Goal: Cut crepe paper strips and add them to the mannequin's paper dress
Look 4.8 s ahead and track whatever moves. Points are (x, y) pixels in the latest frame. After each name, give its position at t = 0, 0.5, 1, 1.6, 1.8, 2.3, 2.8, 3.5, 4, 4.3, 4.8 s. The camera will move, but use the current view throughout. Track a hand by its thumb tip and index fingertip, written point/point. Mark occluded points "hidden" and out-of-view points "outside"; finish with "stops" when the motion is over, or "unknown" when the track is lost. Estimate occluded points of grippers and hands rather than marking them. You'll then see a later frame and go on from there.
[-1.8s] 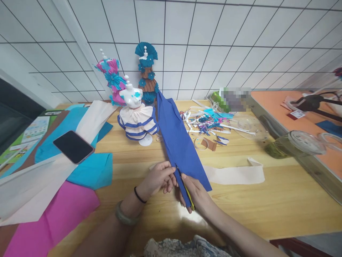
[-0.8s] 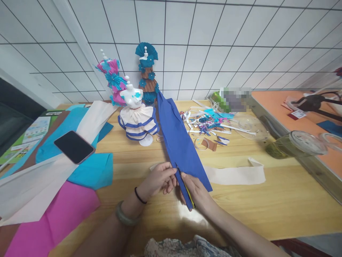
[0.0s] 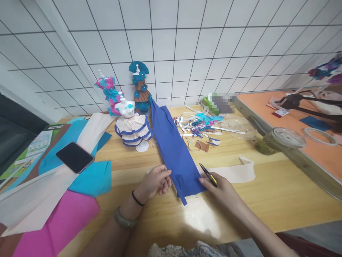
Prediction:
dark blue crepe paper sheet: (174, 151) (177, 150) (192, 160) (181, 162) (181, 160) (190, 159) (185, 158) (185, 158) stops
yellow and black scissors: (209, 176) (203, 174) (236, 183) (206, 183) (205, 180) (224, 189) (210, 191) (211, 196) (212, 202) (210, 200) (206, 198)
left hand: (174, 171)/(169, 175) (180, 171)/(174, 175) (203, 187)/(196, 190) (182, 178)/(175, 183) (182, 178)/(175, 183) (201, 185)/(195, 192) (192, 177)/(188, 184) (193, 180)/(186, 185) stops
right hand: (200, 178)/(199, 176) (200, 179)/(203, 184) (227, 188)/(226, 190) (198, 187)/(200, 188) (201, 186)/(202, 190) (214, 191)/(214, 196) (202, 199)/(212, 206) (210, 188)/(210, 206) (203, 188)/(200, 204) (202, 185)/(198, 201) (199, 182)/(197, 199)

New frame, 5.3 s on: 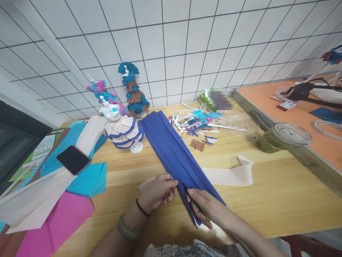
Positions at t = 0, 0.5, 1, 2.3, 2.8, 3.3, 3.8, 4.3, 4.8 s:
yellow and black scissors: (195, 202) (193, 201) (192, 199) (192, 198) (190, 195) (189, 194) (188, 194) (189, 195) (186, 192)
left hand: (182, 182)/(176, 186) (182, 182)/(176, 187) (181, 182)/(176, 187) (178, 175)/(174, 179) (177, 175)/(174, 180) stops
right hand: (187, 187)/(189, 203) (185, 185)/(185, 201) (185, 185)/(185, 200) (184, 184)/(185, 199) (182, 182)/(183, 196) (182, 181)/(184, 196) (181, 181)/(182, 196) (181, 182)/(182, 196) (179, 180)/(181, 196)

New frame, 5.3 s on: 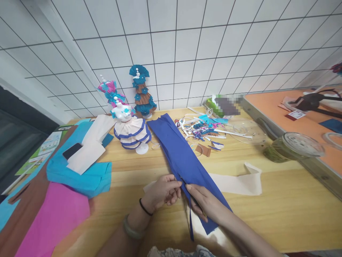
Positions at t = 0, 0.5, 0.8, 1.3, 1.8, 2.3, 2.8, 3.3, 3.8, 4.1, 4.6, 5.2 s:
dark blue crepe paper sheet: (185, 164) (185, 164) (185, 164) (189, 169) (189, 170) (189, 171) (197, 170) (196, 172) (196, 176) (193, 174) stops
yellow and black scissors: (193, 196) (193, 196) (196, 197) (219, 185) (214, 186) (214, 186) (234, 190) (230, 191) (229, 189) (213, 197) (212, 221) (203, 210)
left hand: (185, 183)/(180, 187) (185, 183)/(180, 188) (185, 183)/(180, 188) (185, 183)/(179, 187) (188, 183)/(180, 187) (180, 167)/(176, 173) (185, 160)/(183, 167) (171, 145)/(170, 150) (187, 173)/(182, 179) (194, 185)/(190, 192) (189, 188)/(185, 195) (186, 185)/(183, 191)
right hand: (186, 184)/(185, 200) (185, 184)/(185, 198) (189, 184)/(189, 201) (209, 187)/(211, 181) (209, 189)/(210, 190) (210, 189)/(208, 186) (226, 192)/(224, 192) (224, 195)/(220, 193) (222, 190)/(217, 189) (215, 197)/(209, 205) (205, 206)/(204, 222) (195, 195)/(195, 211)

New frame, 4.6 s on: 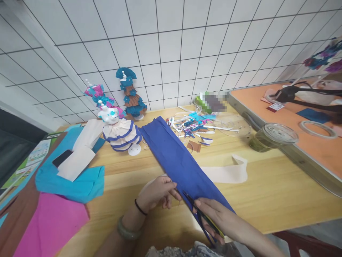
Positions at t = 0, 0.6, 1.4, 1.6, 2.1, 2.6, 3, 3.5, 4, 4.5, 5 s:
yellow and black scissors: (202, 213) (193, 203) (185, 196) (185, 195) (184, 195) (182, 190) (182, 192) (182, 190) (181, 190) (179, 188) (178, 186)
left hand: (180, 184)/(177, 191) (177, 182)/(175, 187) (176, 181)/(175, 188) (176, 181)/(175, 188) (176, 180)/(174, 189) (176, 181)/(173, 187) (172, 176)/(171, 182) stops
right hand: (194, 199)/(195, 215) (185, 189)/(187, 205) (178, 181)/(180, 197) (178, 182)/(180, 197) (178, 182)/(180, 197) (177, 180)/(179, 196) (177, 181)/(180, 195) (176, 179)/(179, 195) (175, 179)/(178, 194) (174, 178)/(175, 193) (171, 176)/(174, 190)

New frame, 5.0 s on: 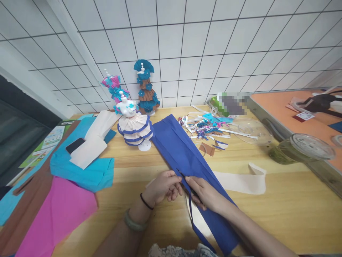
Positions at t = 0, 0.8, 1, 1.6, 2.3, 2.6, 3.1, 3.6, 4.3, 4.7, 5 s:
yellow and black scissors: (191, 188) (190, 188) (189, 187) (186, 183) (186, 183) (185, 182) (184, 180) (182, 178) stops
left hand: (185, 179)/(179, 181) (179, 172)/(174, 176) (179, 172)/(174, 176) (179, 172)/(175, 175) (174, 167)/(173, 171) (175, 167)/(173, 171) (175, 168)/(172, 172) (176, 168)/(173, 172) (177, 169)/(173, 173) (172, 163)/(169, 169) (173, 164)/(169, 169)
right hand: (184, 177)/(185, 191) (184, 176)/(185, 191) (182, 175)/(184, 189) (181, 174)/(182, 187) (181, 174)/(182, 187) (180, 172)/(180, 185) (180, 172)/(180, 185) (178, 170)/(179, 183) stops

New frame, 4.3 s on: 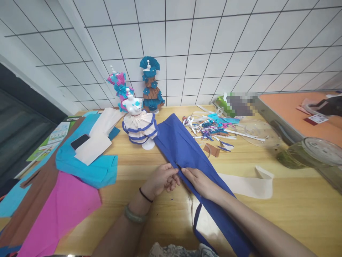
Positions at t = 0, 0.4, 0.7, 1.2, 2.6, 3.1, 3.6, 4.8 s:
dark blue crepe paper sheet: (199, 174) (199, 174) (199, 175) (199, 174) (198, 174) (203, 178) (205, 181) (228, 188)
yellow and black scissors: (185, 176) (185, 177) (185, 177) (184, 176) (181, 170) (221, 175) (232, 184) (193, 188)
left hand: (181, 169)/(177, 173) (176, 163)/(173, 169) (177, 164)/(173, 169) (177, 165)/(174, 169) (177, 166)/(174, 169) (178, 167)/(173, 169) (179, 168)/(173, 171) (185, 171)/(185, 177)
right hand: (181, 168)/(180, 180) (182, 169)/(182, 182) (182, 169)/(182, 181) (181, 168)/(182, 181) (178, 163)/(181, 176) (220, 177)/(217, 182) (225, 186)/(224, 188) (205, 191)/(197, 188)

